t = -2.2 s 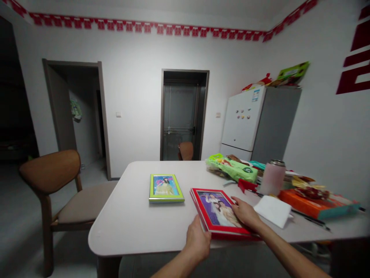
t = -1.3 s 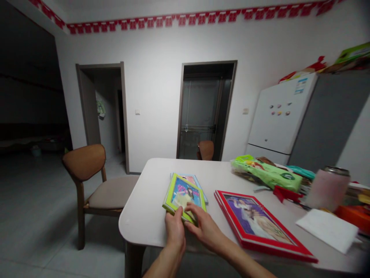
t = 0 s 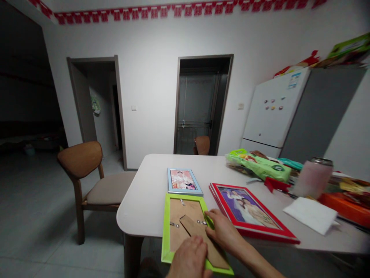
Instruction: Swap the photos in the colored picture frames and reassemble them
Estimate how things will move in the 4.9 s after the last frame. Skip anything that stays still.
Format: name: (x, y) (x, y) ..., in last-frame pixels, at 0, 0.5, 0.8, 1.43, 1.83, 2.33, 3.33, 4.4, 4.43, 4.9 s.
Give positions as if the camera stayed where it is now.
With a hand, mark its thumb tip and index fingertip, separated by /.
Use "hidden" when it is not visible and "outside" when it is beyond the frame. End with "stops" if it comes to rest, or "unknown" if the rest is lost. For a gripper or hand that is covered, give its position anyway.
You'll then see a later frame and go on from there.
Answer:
brown backing board with stand: (190, 227) (187, 228) (186, 223) (185, 227) (185, 227) (185, 225) (145, 218) (132, 215) stops
photo of woman in yellow dress: hidden hidden hidden hidden hidden hidden (192, 223) (161, 219) (161, 219) (164, 221)
left hand: (204, 266)/(205, 239) (178, 243)/(173, 216) (177, 243)/(171, 214) (180, 244)/(173, 214) (180, 244)/(172, 214) (180, 235)/(170, 213) (134, 212)/(132, 202) (146, 229)/(146, 212) (147, 231)/(146, 214) (149, 233)/(147, 219)
right hand: (211, 226)/(204, 216) (203, 218)/(199, 218) (177, 223)/(176, 225) (185, 202)/(184, 203) (183, 205)/(180, 200) (194, 227)/(189, 222) (211, 217)/(209, 203) (210, 217)/(207, 207) (209, 217)/(207, 208) (202, 216)/(199, 206)

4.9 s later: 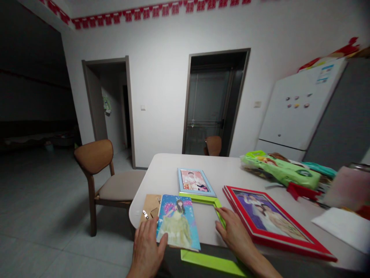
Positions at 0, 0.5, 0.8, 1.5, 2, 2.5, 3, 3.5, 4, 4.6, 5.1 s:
brown backing board with stand: (151, 212) (151, 212) (151, 212) (151, 212) (160, 217) (175, 210) (214, 226) (214, 224) (215, 225) (213, 224) (207, 223)
photo of woman in yellow dress: (178, 222) (177, 212) (192, 210) (208, 224) (205, 224) (209, 223) hidden hidden hidden hidden hidden
left hand: (163, 232)/(160, 218) (183, 236)/(187, 213) (187, 210)/(189, 203) (198, 255)/(193, 227) (153, 246)/(154, 217) (165, 233)/(165, 212) (201, 252)/(202, 237) (210, 272)/(203, 240) (205, 270)/(201, 236) (204, 271)/(199, 235) (206, 271)/(201, 238)
right hand: (217, 220)/(214, 209) (187, 204)/(184, 197) (202, 208)/(194, 208) (216, 210)/(210, 207) (196, 216)/(193, 208) (187, 229)/(180, 217) (224, 247)/(215, 231) (219, 220)/(216, 220) (218, 240)/(209, 231) (208, 237)/(198, 229) (193, 229)/(190, 229)

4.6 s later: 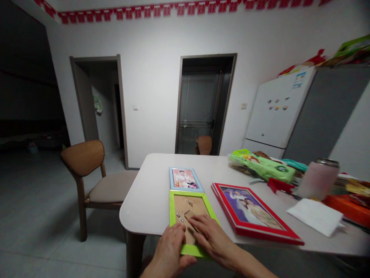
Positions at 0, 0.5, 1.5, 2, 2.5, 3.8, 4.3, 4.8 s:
green picture frame: (194, 220) (193, 222) (191, 225) (197, 216) (239, 195) (250, 206) stops
light blue picture frame: (185, 179) (185, 179) (185, 179) (185, 179) (185, 179) (189, 195) (187, 211) (190, 213)
brown backing board with stand: (193, 218) (192, 219) (190, 225) (198, 215) hidden hidden hidden (190, 213)
photo of woman in yellow dress: hidden hidden hidden hidden (237, 194) (249, 204) stops
pink portrait photo: (184, 179) (184, 179) (184, 179) (184, 179) (184, 179) (189, 193) (189, 207) hidden
left hand: (191, 265)/(188, 231) (193, 265)/(189, 234) (189, 274)/(185, 236) (202, 256)/(204, 235) (229, 207)/(212, 188) (189, 230)/(188, 232) (182, 229)/(179, 219) (199, 245)/(204, 229)
right hand: (194, 232)/(186, 225) (182, 226)/(179, 226) (185, 196)/(187, 198) (219, 204)/(214, 203) unknown

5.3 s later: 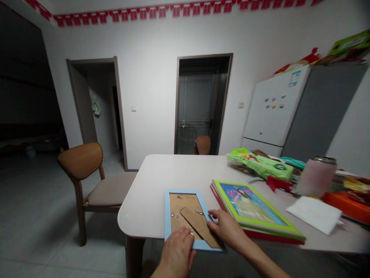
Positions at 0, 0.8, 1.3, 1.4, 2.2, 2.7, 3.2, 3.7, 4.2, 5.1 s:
light blue picture frame: (189, 219) (186, 218) (188, 221) (187, 220) (187, 222) (188, 216) (188, 212) (189, 214) (186, 220) (179, 220)
brown backing board with stand: (189, 218) (185, 216) (187, 216) (186, 215) (182, 210) (150, 212) (146, 216) (135, 218) stops
pink portrait photo: hidden hidden hidden hidden hidden (187, 214) (188, 211) (172, 192) (161, 214) (174, 201)
left hand: (191, 254)/(196, 238) (185, 255)/(185, 228) (188, 259)/(187, 231) (188, 260)/(187, 229) (181, 233)/(178, 214) (140, 213)/(139, 206) (142, 217)/(142, 204) (168, 208)/(170, 192) (148, 226)/(147, 218) (166, 202)/(168, 197)
right hand: (210, 220)/(207, 213) (191, 235)/(186, 235) (174, 214)/(172, 216) (174, 212)/(172, 214) (190, 212)/(188, 209) (200, 212)/(200, 204) (206, 209)/(205, 196) (203, 210)/(204, 196) (206, 219)/(203, 209) (183, 202)/(180, 196)

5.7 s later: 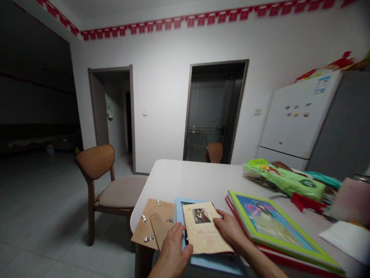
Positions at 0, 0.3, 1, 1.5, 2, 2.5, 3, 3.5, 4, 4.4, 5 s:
brown backing board with stand: (155, 224) (155, 224) (155, 224) (155, 224) (155, 224) (157, 224) (196, 229) (206, 230) (206, 232) (204, 232) (201, 236)
left hand: (189, 248)/(185, 228) (195, 256)/(188, 232) (200, 263)/(196, 238) (210, 268)/(202, 239) (203, 273)/(203, 243) (138, 253)/(145, 223) (189, 250)/(187, 227) (205, 261)/(200, 243) (203, 268)/(196, 237) (203, 271)/(195, 238) outside/(196, 243)
right hand: (216, 219)/(209, 210) (212, 217)/(208, 211) (209, 217)/(209, 219) (210, 222)/(210, 220) (206, 234)/(201, 223) (159, 249)/(160, 234) (215, 246)/(204, 232) (216, 244)/(209, 234) (217, 226)/(212, 229) (219, 228)/(212, 224) (194, 208)/(193, 210)

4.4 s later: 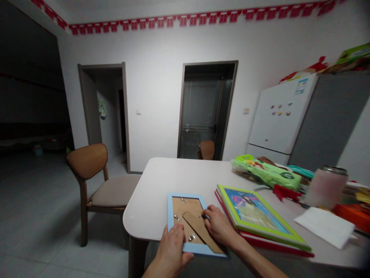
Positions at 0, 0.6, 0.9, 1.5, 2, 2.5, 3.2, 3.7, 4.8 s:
red picture frames: (254, 239) (254, 239) (254, 239) (254, 239) (254, 239) (254, 239) (254, 239) (254, 239) (191, 201)
green picture frame: (256, 213) (256, 213) (256, 213) (256, 213) (256, 213) (256, 213) (256, 213) (256, 213) (188, 195)
light blue picture frame: (192, 222) (190, 225) (191, 228) (192, 227) (192, 229) (192, 227) (203, 222) (265, 192) (193, 178)
brown backing board with stand: (191, 221) (191, 227) (191, 230) (192, 225) (192, 230) (193, 227) (196, 221) hidden hidden
pink portrait photo: hidden hidden hidden hidden hidden hidden hidden (235, 188) (190, 178)
left hand: (191, 257)/(185, 228) (194, 270)/(186, 233) (194, 272)/(187, 235) (190, 273)/(187, 235) (194, 274)/(188, 236) (192, 269)/(186, 235) (196, 259)/(198, 233) (228, 196)/(214, 184) (180, 195)/(179, 185)
right hand: (207, 218)/(201, 215) (185, 201)/(185, 204) (184, 204)/(182, 207) (180, 220)/(178, 223) (185, 202)/(187, 206) (189, 218)/(188, 223) (226, 226)/(220, 216) unknown

